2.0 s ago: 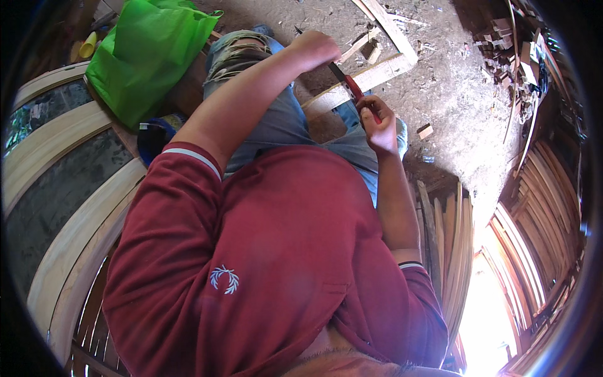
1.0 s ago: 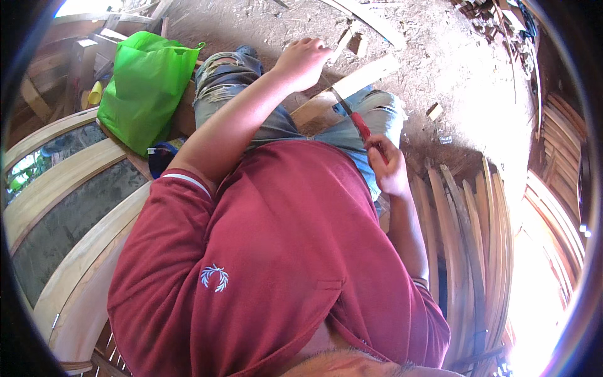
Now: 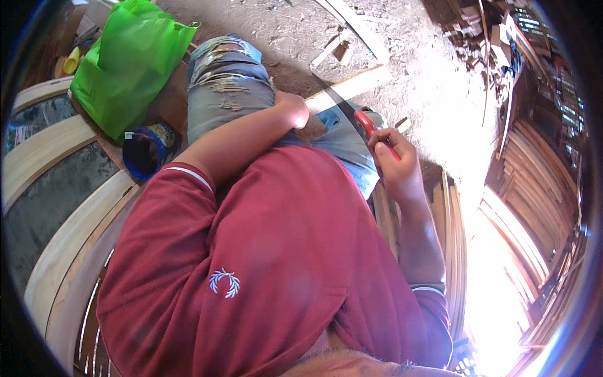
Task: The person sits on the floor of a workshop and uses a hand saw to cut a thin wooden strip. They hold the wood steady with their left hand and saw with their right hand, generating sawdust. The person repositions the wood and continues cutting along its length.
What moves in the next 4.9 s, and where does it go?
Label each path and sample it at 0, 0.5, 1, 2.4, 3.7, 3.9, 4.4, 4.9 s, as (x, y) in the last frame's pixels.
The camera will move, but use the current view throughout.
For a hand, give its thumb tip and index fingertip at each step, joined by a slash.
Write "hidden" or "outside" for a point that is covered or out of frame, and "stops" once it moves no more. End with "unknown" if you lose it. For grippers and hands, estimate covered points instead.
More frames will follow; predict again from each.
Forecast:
red-handled hand saw: (352, 113) (328, 74) (325, 81) (368, 150) (437, 54) (423, 56) (390, 63) (459, 125)
thin tapered wooden strip: (318, 102) (321, 104) (319, 104) (316, 99) (357, 94) (357, 94) (357, 94) (333, 106)
left hand: (297, 122)/(293, 115) (302, 126)/(299, 115) (300, 125)/(298, 115) (303, 117)/(295, 108) (259, 57)/(254, 58) (251, 44)/(247, 45) (234, 68)/(228, 68) (367, 92)/(366, 80)
right hand: (383, 146)/(375, 146) (347, 95)/(342, 94) (342, 97)/(338, 95) (390, 193)/(384, 187) (445, 79)/(424, 66) (420, 95)/(404, 76) (391, 122)/(396, 107) (453, 146)/(456, 145)

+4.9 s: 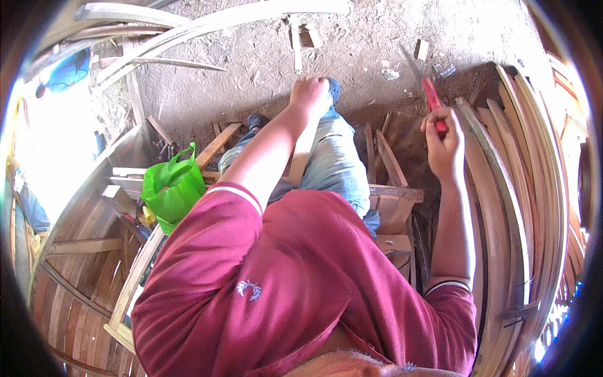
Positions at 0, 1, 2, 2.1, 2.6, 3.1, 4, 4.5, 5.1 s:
red-handled hand saw: (425, 84) (456, 102) hidden hidden hidden hidden (305, 97) (289, 122) (235, 83)
thin tapered wooden strip: (303, 149) hidden hidden hidden (280, 209) (280, 209) (280, 209) (280, 203) (259, 184)
left hand: (328, 100)/(321, 88) (231, 91)/(207, 78) unknown
right hand: (429, 121)/(430, 120) (450, 111)/(452, 108) (488, 25)/(486, 26) (485, 9)/(483, 10) outside outside (305, 100)/(303, 83) (293, 132)/(295, 122) (238, 87)/(239, 78)

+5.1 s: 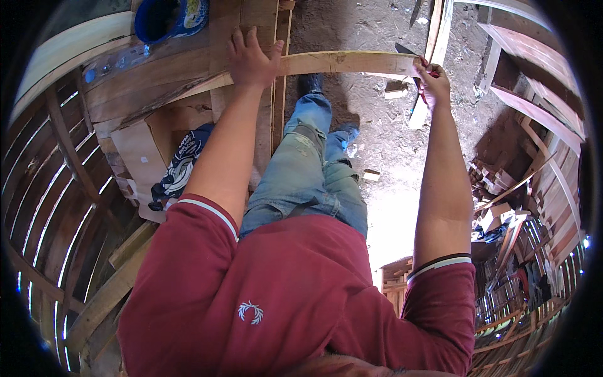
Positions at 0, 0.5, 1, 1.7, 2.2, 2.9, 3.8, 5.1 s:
red-handled hand saw: (420, 64) (413, 79) (345, 75) (324, 89) (331, 95) (342, 103) (334, 110) (319, 119)
thin tapered wooden strip: (287, 65) (280, 70) (278, 69) (282, 66) (272, 67) (272, 72) (275, 68) (273, 85)
left hand: (280, 45)/(251, 29) (268, 47)/(239, 29) (264, 49)/(241, 28) (267, 48)/(241, 26) (257, 63)/(233, 34) (258, 69)/(234, 35) (263, 64)/(239, 32) (275, 88)/(277, 60)
right hand: (416, 66)/(423, 69) (423, 129)/(431, 109) (349, 128)/(349, 117) (310, 150)/(305, 140) (325, 148)/(322, 139) (341, 165)/(338, 154) (326, 157)/(324, 149) (313, 173)/(311, 165)

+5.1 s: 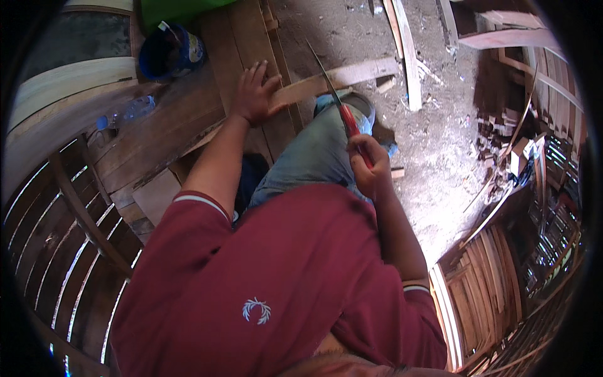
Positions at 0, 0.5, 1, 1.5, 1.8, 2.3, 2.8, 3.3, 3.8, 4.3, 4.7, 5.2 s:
red-handled hand saw: (340, 104) (335, 87) (341, 92) (330, 71) (340, 85) (321, 69) (342, 91) (360, 109) (349, 92) (335, 71) (332, 67) (344, 87)
thin tapered wooden strip: (285, 96) (293, 77) (291, 80) (292, 81) (291, 83) (295, 80) stops
left hand: (286, 102)/(279, 76) (292, 89)/(284, 67) (298, 89)/(291, 71) (300, 90)/(293, 73) (300, 89)/(293, 73) (300, 88)/(291, 72) (302, 89)/(294, 71) (301, 89)/(294, 71) (301, 89)/(293, 70) (303, 84)/(294, 70) (305, 84)/(294, 73) (303, 90)/(299, 67)
right hand: (354, 157)/(349, 149) (344, 136)/(340, 127) (360, 146)/(355, 139) (345, 114)/(340, 106) (361, 131)/(356, 120) (334, 111)/(329, 101) (362, 141)/(356, 131) (387, 165)/(380, 154) (369, 141)/(363, 129) (356, 113)/(350, 104) (346, 105)/(340, 94) (358, 135)/(352, 127)

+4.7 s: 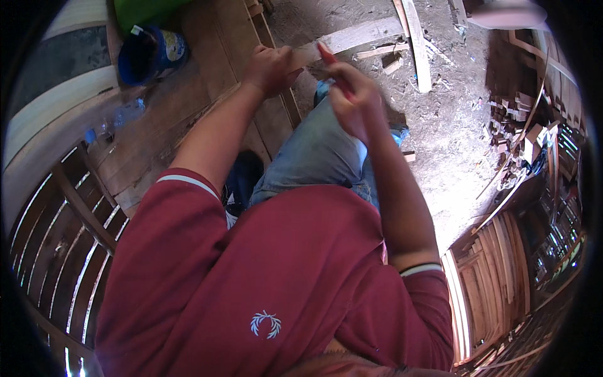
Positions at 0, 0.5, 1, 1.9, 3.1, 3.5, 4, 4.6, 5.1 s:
red-handled hand saw: (322, 50) (337, 72) (342, 83) (336, 58) (308, 26) (307, 28) (339, 52) (304, 24) (324, 41)
thin tapered wooden strip: (292, 61) (289, 64) (269, 79) (271, 69) stops
left hand: (299, 70)/(287, 58) (297, 77)/(290, 52) (267, 89)/(261, 54) (269, 78)/(263, 58) (268, 79)/(263, 59) stops
right hand: (341, 92)/(333, 80) (356, 127)/(349, 117) (363, 142)/(357, 131) (370, 117)/(360, 105) (336, 62)/(329, 53) (332, 63)/(322, 56) (360, 79)/(346, 68) (330, 59)/(321, 52) (349, 66)/(339, 61)

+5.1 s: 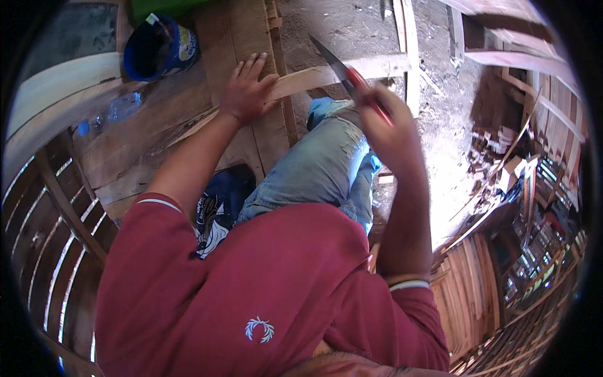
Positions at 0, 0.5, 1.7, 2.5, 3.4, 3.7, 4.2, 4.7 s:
red-handled hand saw: (349, 75) (346, 84) (366, 107) (391, 125) (365, 110) (363, 109) (363, 104) (381, 128)
thin tapered wooden strip: (283, 87) (288, 102) (289, 91) stops
left hand: (276, 98)/(276, 76) (282, 114)/(287, 91) (282, 101)/(282, 79) (281, 100)/(280, 79) unknown
right hand: (367, 106)/(358, 98) (351, 120)/(346, 113) (386, 165)/(381, 156) (411, 193)/(405, 176) (385, 171)/(378, 157) (381, 175)/(374, 162) (380, 163)/(374, 151) (407, 190)/(403, 177)

